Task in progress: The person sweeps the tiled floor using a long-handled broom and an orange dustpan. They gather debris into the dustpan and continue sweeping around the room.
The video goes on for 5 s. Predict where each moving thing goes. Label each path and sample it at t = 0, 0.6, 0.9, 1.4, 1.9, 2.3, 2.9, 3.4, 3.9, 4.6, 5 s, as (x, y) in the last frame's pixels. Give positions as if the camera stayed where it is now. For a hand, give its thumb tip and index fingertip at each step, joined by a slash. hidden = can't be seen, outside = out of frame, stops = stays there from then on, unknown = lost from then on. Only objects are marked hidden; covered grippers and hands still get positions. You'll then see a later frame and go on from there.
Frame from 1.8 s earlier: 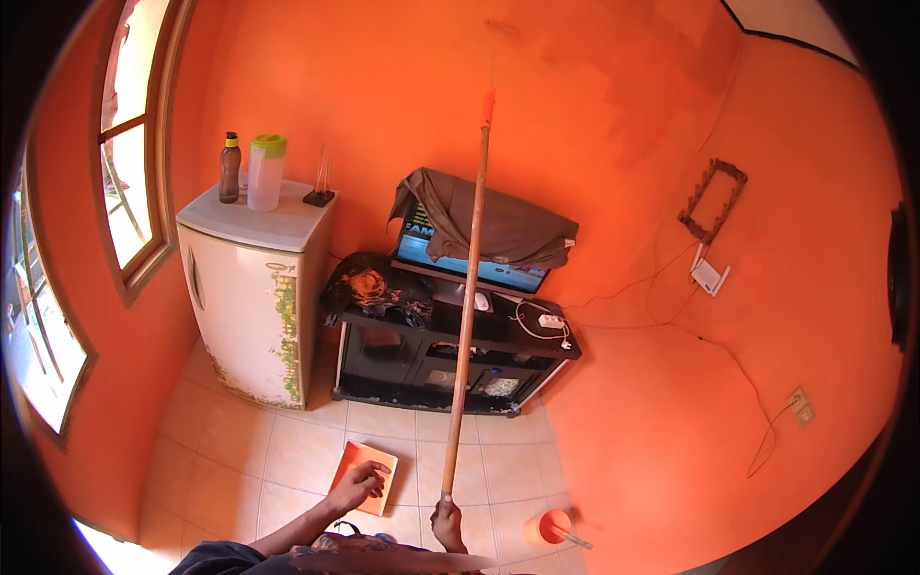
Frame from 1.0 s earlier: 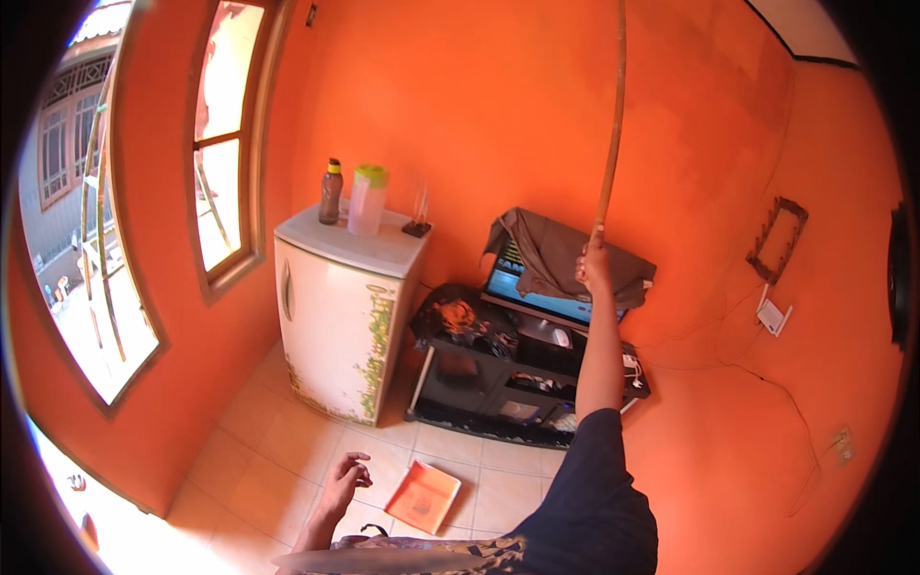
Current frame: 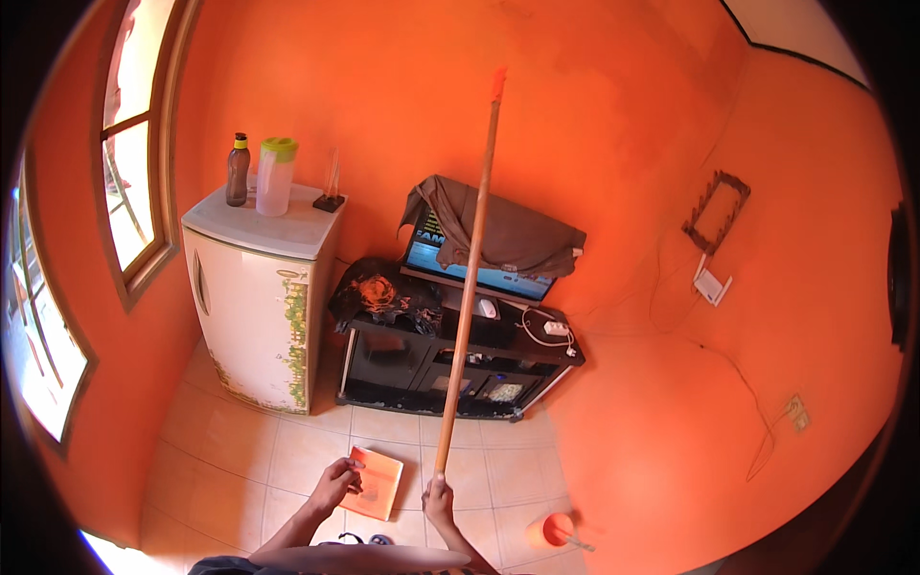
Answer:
paint roller on long wooden pole: (476, 244) (549, 55) (530, 62) (463, 215) (444, 258) (504, 172) (487, 167) (451, 241) (511, 170) (464, 274) (470, 272)
left hand: (354, 472)/(360, 469) (308, 490)/(312, 480) (260, 478)/(265, 469) (323, 479)/(327, 461) (436, 425)/(434, 414) (484, 264)/(480, 255) (473, 247)/(472, 247) (439, 424)/(432, 423) (490, 280)/(488, 280) (451, 439)/(445, 436) (468, 351)/(468, 350)
right hand: (442, 474)/(432, 491) (536, 177)/(515, 206) (502, 206)/(484, 238) (420, 446)/(411, 466) (419, 499)/(405, 518) (467, 384)/(443, 397) (447, 358)/(435, 379) (423, 496)/(415, 514) (469, 405)/(454, 414) (426, 524)/(423, 534) (432, 520)/(432, 529)

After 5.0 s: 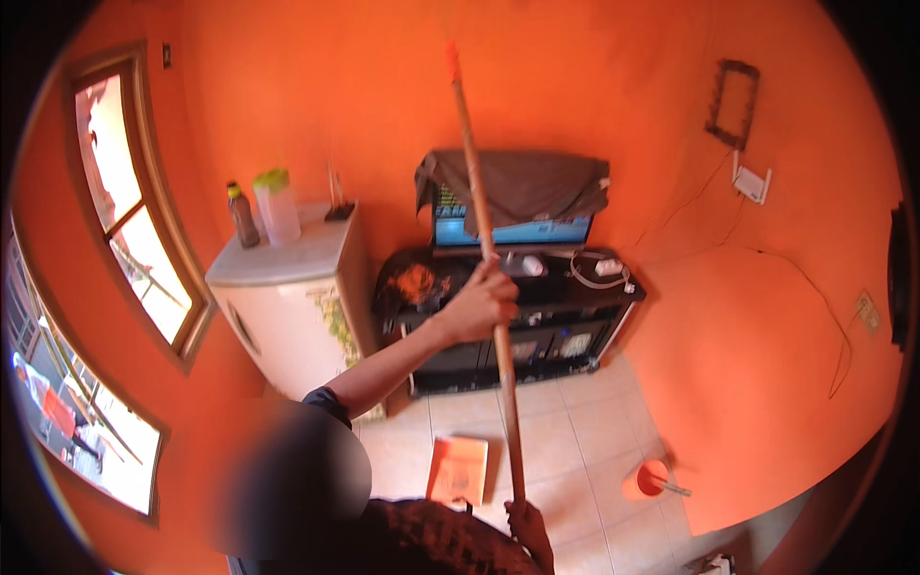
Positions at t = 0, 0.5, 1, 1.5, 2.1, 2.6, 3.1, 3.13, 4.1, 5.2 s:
paint roller on long wooden pole: (486, 237) (504, 204) (507, 217) (481, 456) outside outside outside outside (460, 554) (455, 561)
left hand: (503, 322)/(501, 321) (535, 325)/(531, 324) (543, 321)/(532, 320) outside outside unknown
right hand: (507, 504)/(508, 514) (518, 503)/(517, 501) (515, 540)/(518, 544) outside outside outside outside outside (459, 571)/(465, 560) outside

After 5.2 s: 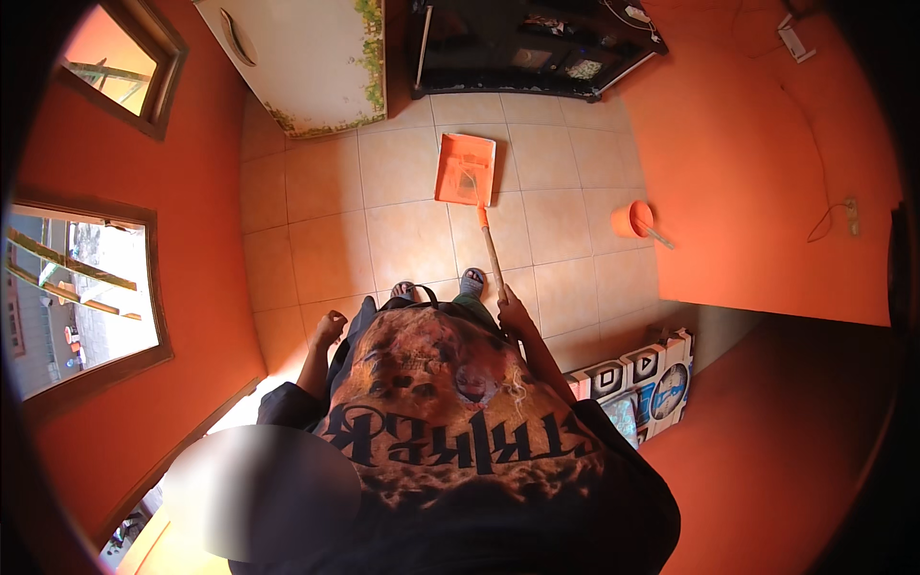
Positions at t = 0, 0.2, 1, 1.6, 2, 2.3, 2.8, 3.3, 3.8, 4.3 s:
paint roller on long wooden pole: (493, 259) (491, 257) (490, 254) (486, 276) (487, 256) (492, 271) (483, 276) (497, 270) (495, 284) (498, 302)
left hand: (344, 318)/(342, 317) (345, 319)/(343, 317) (329, 315)/(329, 316) (333, 347)/(334, 346) (337, 306)/(337, 307) (341, 316)/(341, 316) (339, 336)/(338, 338) (339, 333)/(339, 335) (365, 311)/(363, 312) (355, 343)/(355, 341)
right hand: (499, 299)/(505, 281) (495, 300)/(501, 282) (490, 285)/(497, 273) (493, 320)/(501, 303) (486, 286)/(491, 272) (497, 310)/(503, 294) (491, 311)/(495, 297) (501, 303)/(507, 291) (499, 310)/(497, 307) (498, 349)/(504, 322)

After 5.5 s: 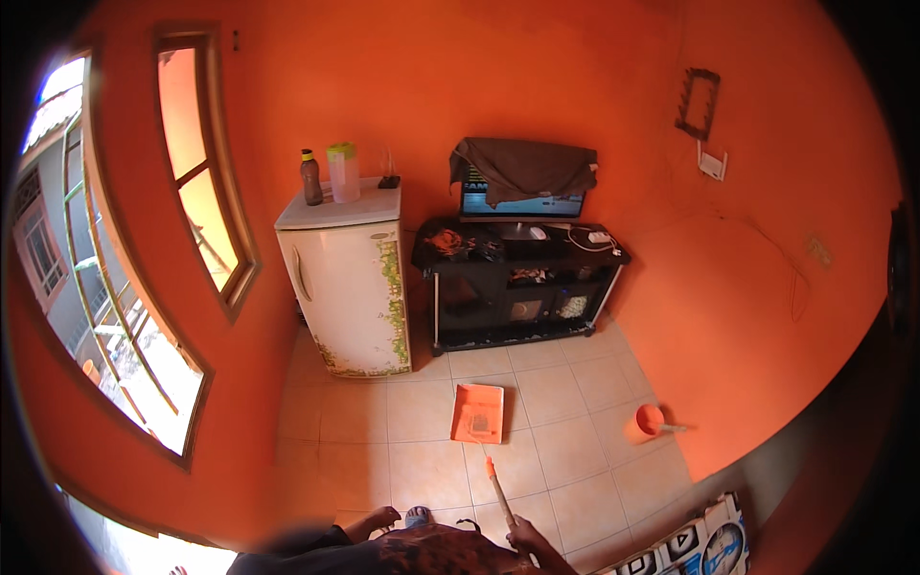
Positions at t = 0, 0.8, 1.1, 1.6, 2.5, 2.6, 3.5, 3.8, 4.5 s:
paint roller on long wooden pole: (505, 506) (580, 410) (571, 346) (499, 198) (507, 114) (500, 104) (486, 58) (488, 8) (506, 2)
left hand: (403, 518)/(405, 516) (575, 489)/(593, 492) (577, 446)/(590, 447) (514, 225)/(521, 235) (462, 283)/(481, 293) (443, 324)/(455, 329) (395, 341)/(402, 341) (364, 339)/(368, 339) (346, 327)/(349, 327)
right hand: (505, 528)/(506, 522) (576, 536)/(575, 523) (567, 519)/(590, 489) (517, 513)/(527, 495) (503, 309)/(514, 294) (503, 279)/(515, 261) (495, 144)/(495, 148) (503, 65)/(503, 74) (534, 59)/(537, 73)

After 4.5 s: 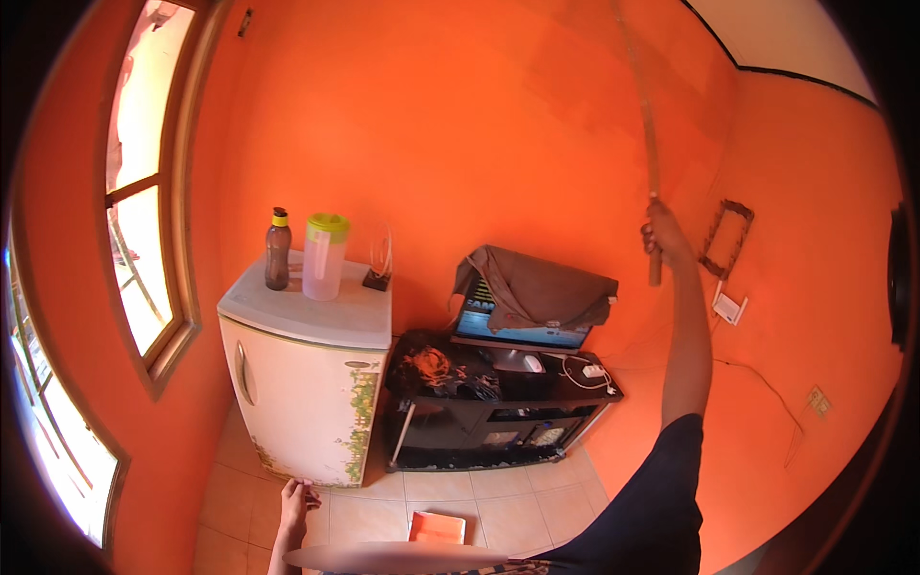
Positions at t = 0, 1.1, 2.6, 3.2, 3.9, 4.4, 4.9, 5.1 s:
paint roller on long wooden pole: (645, 101) (536, 273) (633, 193) (544, 301) (607, 234) (656, 108) (644, 200) (614, 255)
left hand: (307, 486)/(311, 486) (406, 511)/(411, 512) (352, 510)/(358, 511) (464, 554)/(463, 555) (436, 551)/(439, 547) (357, 555)/(360, 552) (411, 545)/(416, 541) (389, 540)/(394, 538)
right hand: (655, 195)/(650, 214) (501, 485)/(500, 489) (630, 282)/(623, 294) (528, 513)/(531, 513) (588, 386)/(586, 389) (646, 183)/(636, 200) (637, 304)/(627, 319) (594, 431)/(593, 429)

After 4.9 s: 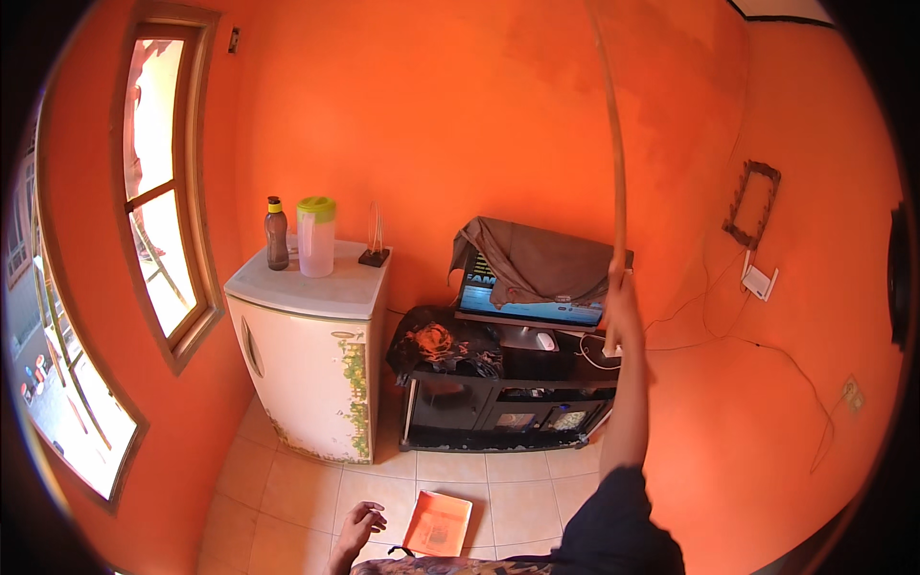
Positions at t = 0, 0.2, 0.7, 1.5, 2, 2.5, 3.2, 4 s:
paint roller on long wooden pole: (618, 144) (595, 211) (541, 315) (578, 185) (530, 288) (612, 133) (636, 65) (557, 297)
left hand: (372, 512)/(379, 509) (353, 505)/(359, 503) (396, 523)/(402, 523) (377, 522)/(383, 520) (368, 518)/(374, 518) (362, 513)/(367, 512) (362, 513)/(368, 511) (373, 522)/(379, 522)
right hand: (619, 264)/(613, 284) (573, 412)/(577, 410) (510, 534)/(511, 537) (549, 372)/(550, 375) (481, 515)/(479, 519) (609, 271)/(604, 291) (640, 147)/(633, 165) (521, 521)/(524, 523)

